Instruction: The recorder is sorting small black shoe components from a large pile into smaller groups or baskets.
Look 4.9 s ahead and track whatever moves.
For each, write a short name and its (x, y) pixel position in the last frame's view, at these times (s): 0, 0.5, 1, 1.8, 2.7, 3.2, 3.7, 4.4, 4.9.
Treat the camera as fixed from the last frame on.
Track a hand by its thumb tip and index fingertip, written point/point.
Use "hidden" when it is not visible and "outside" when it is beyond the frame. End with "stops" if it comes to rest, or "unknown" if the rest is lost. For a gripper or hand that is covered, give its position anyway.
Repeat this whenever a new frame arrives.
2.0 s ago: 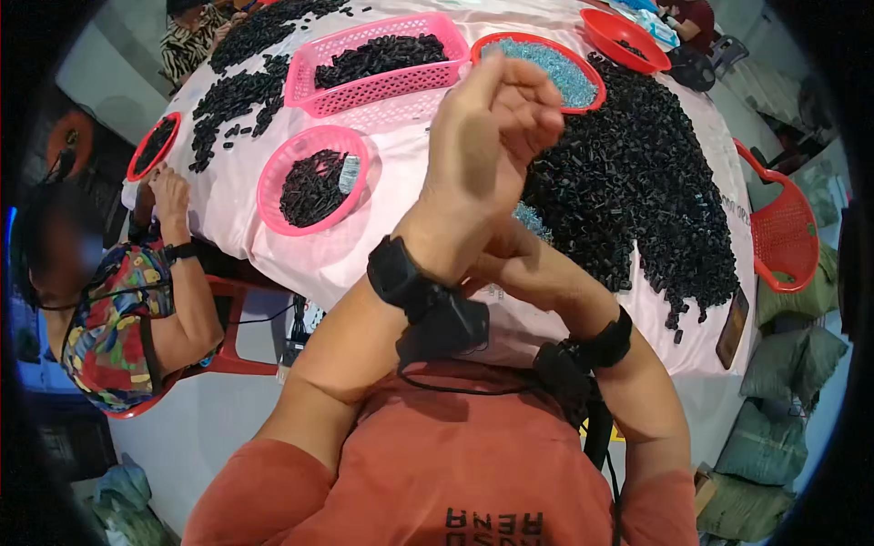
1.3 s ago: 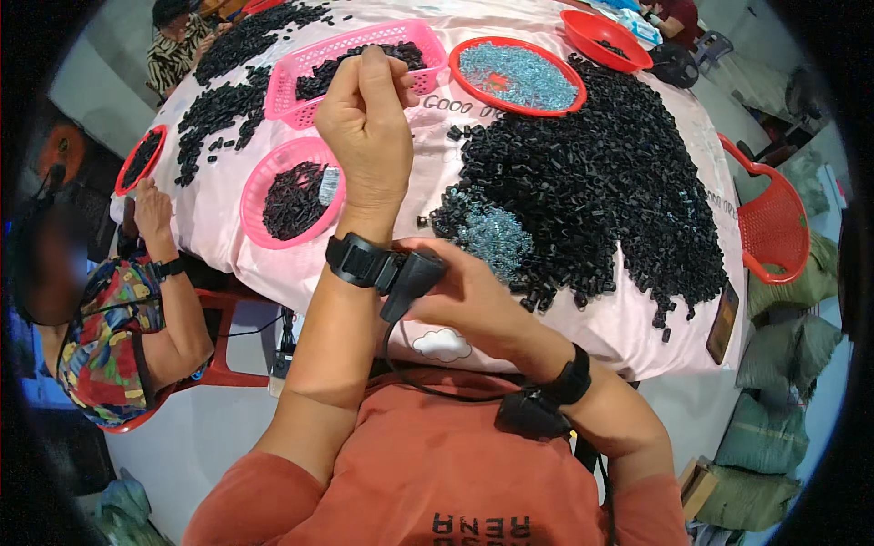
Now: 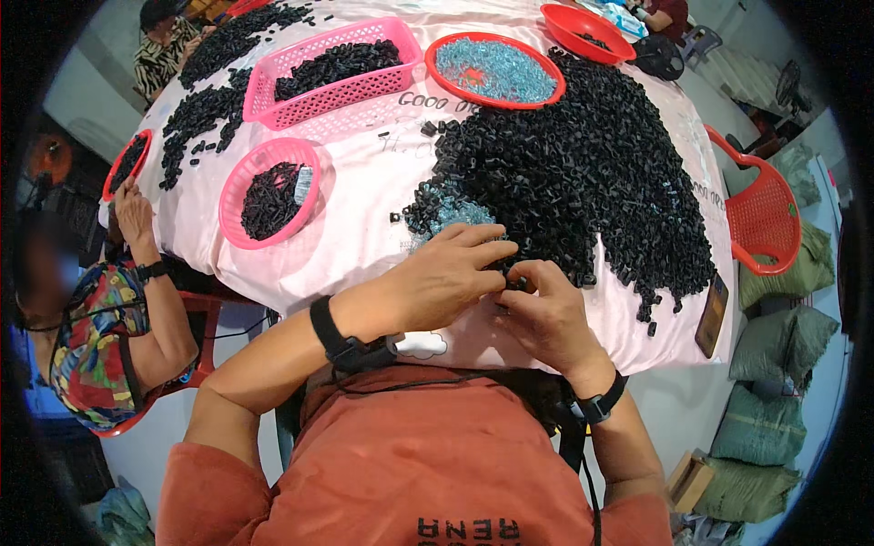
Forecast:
small black plastic shell: hidden hidden (565, 237) (568, 255) (612, 260) (580, 261) (550, 259) (562, 225) (528, 243)
left hand: (480, 294)/(496, 287) (463, 250)/(478, 236) (479, 281)/(489, 275) (513, 262)/(516, 256) (530, 283)/(531, 279) (532, 282)/(540, 272) (491, 229)/(489, 217) (529, 218)/(528, 207) (494, 273)/(495, 259)
right hand: (504, 315)/(505, 297) (523, 278)/(525, 265) (574, 233)/(565, 226) (575, 249)/(572, 245) (619, 260)/(609, 259) (584, 260)/(573, 262) (552, 263)/(540, 266) (567, 223)/(556, 226) (535, 246)/(522, 236)

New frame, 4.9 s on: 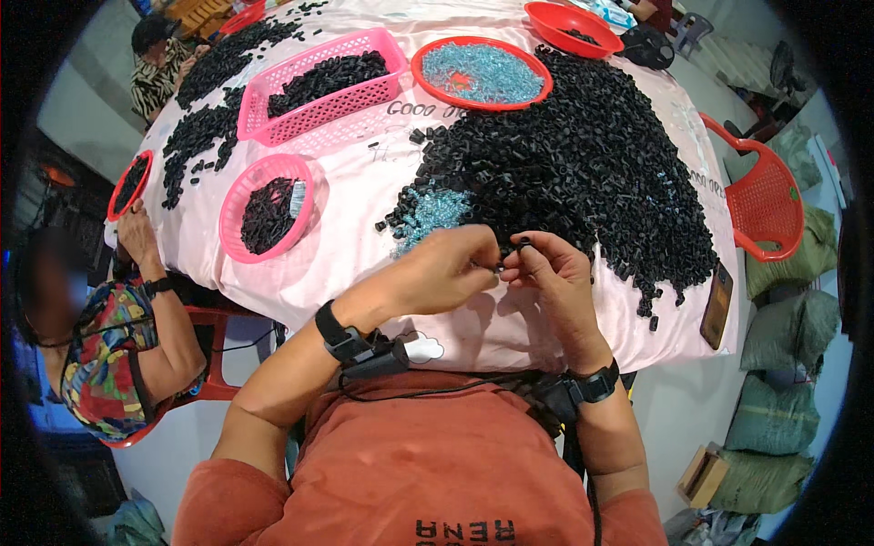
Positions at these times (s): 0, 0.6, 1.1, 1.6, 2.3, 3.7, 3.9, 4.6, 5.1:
small black plastic shell: (520, 244) (515, 253) (516, 256) (527, 249) (522, 250) (507, 263) (508, 265) (515, 260) (501, 259)
left hand: (487, 275)/(488, 262) (435, 265)/(439, 259) (457, 246)/(458, 251) (470, 283)/(469, 281) (473, 247)/(477, 246) (494, 260)/(495, 264) (496, 260)/(495, 262) (485, 250)/(479, 268) (496, 246)/(492, 249)
right hand: (527, 247)/(514, 237) (517, 256)/(506, 252) (518, 258)/(508, 259) (527, 251)/(515, 253) (524, 254)/(513, 255) (503, 268)/(507, 259) (504, 270)/(506, 261) (507, 264)/(509, 258) (495, 269)/(496, 258)

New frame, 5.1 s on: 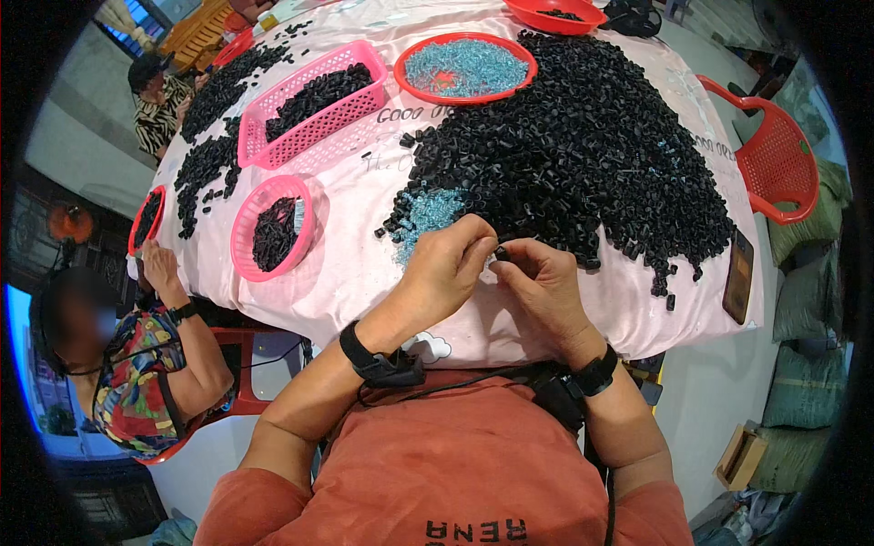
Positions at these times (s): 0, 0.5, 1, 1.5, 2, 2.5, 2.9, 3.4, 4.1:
left hand: (492, 240)/(489, 243) (494, 239)/(491, 238) (495, 258)/(505, 237) (481, 242)/(499, 233) (497, 240)/(507, 213) (503, 268)/(530, 216) (510, 268)/(522, 224) (510, 264)/(507, 247) (488, 218)/(479, 205)
right hand: (496, 263)/(497, 252) (500, 260)/(499, 252) (507, 251)/(501, 250) (508, 250)/(501, 247) (509, 253)/(498, 250) (512, 249)/(502, 247) (519, 245)/(508, 245) (514, 248)/(504, 255) (533, 232)/(518, 236)

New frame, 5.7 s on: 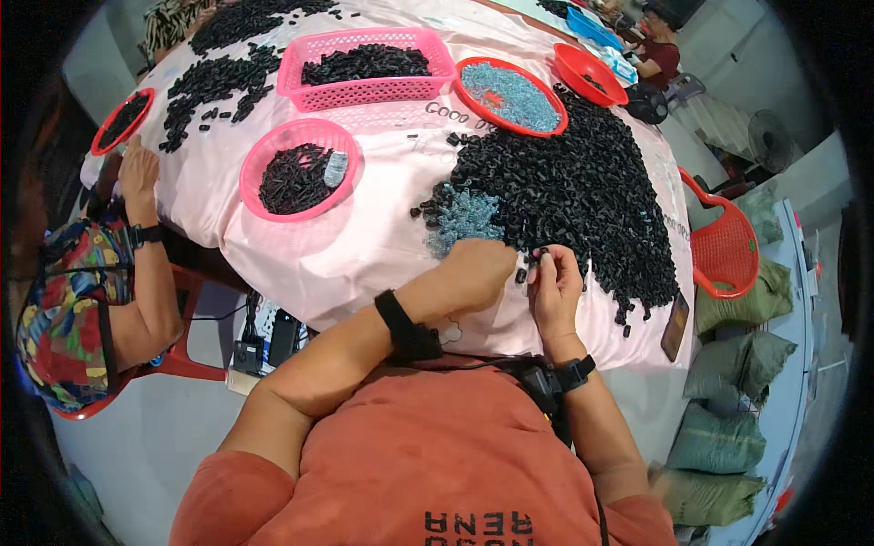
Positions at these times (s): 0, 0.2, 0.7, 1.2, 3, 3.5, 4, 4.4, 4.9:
small black plastic shell: (544, 251) (548, 253) (553, 253) (533, 235) (523, 236) (545, 229) (565, 223) (566, 244) (562, 255)
left hand: (493, 279)/(496, 275) (506, 231)/(506, 227) (495, 202)/(495, 202) (493, 214)/(491, 225) (530, 218)/(518, 224) (530, 222)/(512, 225) (516, 209)/(507, 215) (492, 222)/(499, 221) (484, 214)/(485, 215)
right hand: (544, 256)/(538, 256) (553, 255)/(546, 254) (554, 255)/(547, 251) (540, 232)/(530, 231) (531, 233)/(517, 236) (527, 234)/(514, 237) (571, 228)/(563, 222) (570, 249)/(564, 244) (567, 259)/(560, 256)

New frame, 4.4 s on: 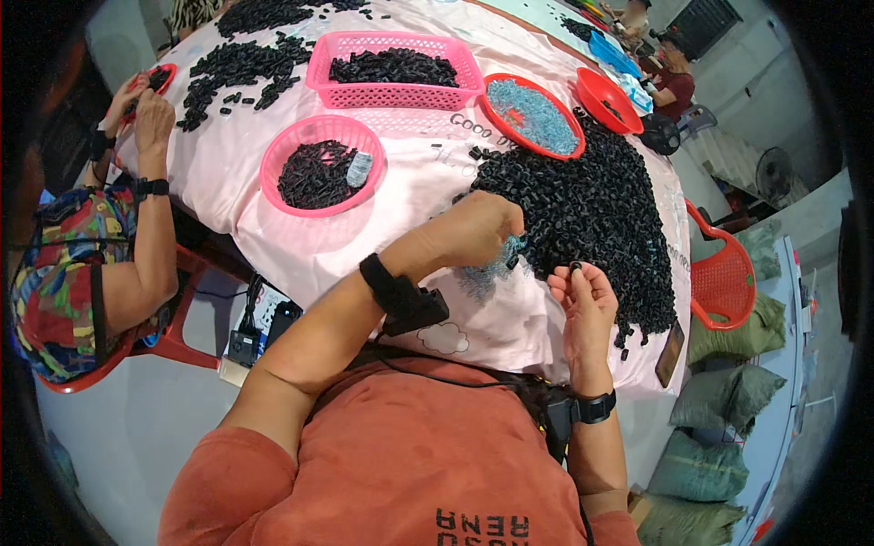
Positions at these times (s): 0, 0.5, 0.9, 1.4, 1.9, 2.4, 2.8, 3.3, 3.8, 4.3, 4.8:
small black plastic shell: (575, 265) (569, 276) (587, 280) (581, 276) (571, 272) (583, 266) (577, 258) (560, 259) stops
left hand: (507, 237)/(514, 237) (500, 229)/(500, 230) (496, 228)/(501, 228) (495, 233)/(504, 233) (498, 235)/(507, 234) (530, 260)/(524, 265) (549, 254)/(538, 272) (547, 246)/(543, 244) (547, 256)/(545, 246) (546, 264)/(538, 258) (545, 261)/(536, 256)
right hand: (579, 270)/(574, 265) (574, 280)/(567, 276) (591, 282)/(584, 279) (586, 278)/(579, 274) (573, 273)/(566, 270) (589, 268)/(580, 260) (583, 262)/(574, 252) (568, 263)/(556, 255) (556, 260)/(545, 258) (557, 258)/(542, 255) (553, 264)/(545, 249)

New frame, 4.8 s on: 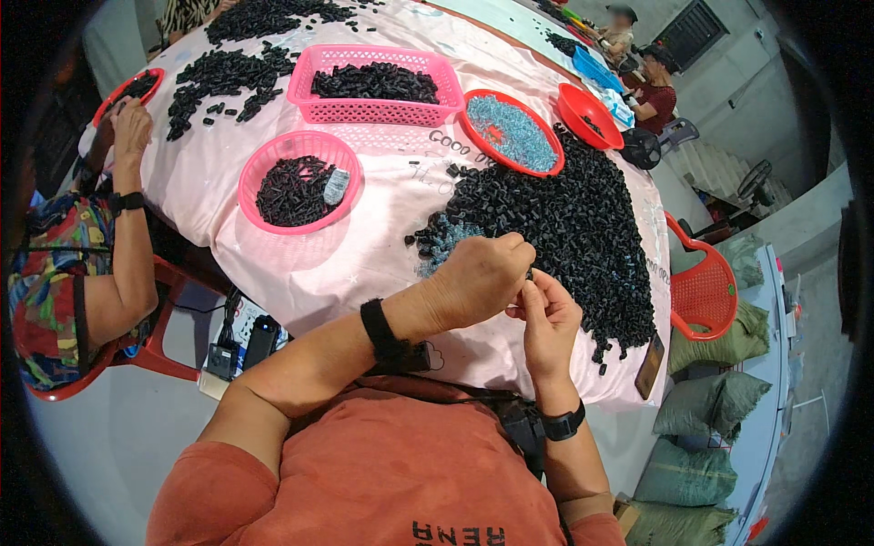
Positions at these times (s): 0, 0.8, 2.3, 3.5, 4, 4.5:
left hand: (521, 280)/(511, 274) (527, 283)/(523, 277) (520, 277)/(517, 275) (522, 290)/(515, 276) (521, 304)/(519, 288) (518, 299)/(514, 283)
right hand: (528, 282)/(521, 268) (539, 279)/(524, 276) (532, 290)/(532, 275) (527, 279)/(527, 262) (528, 283)/(518, 283) (529, 285)/(517, 285)

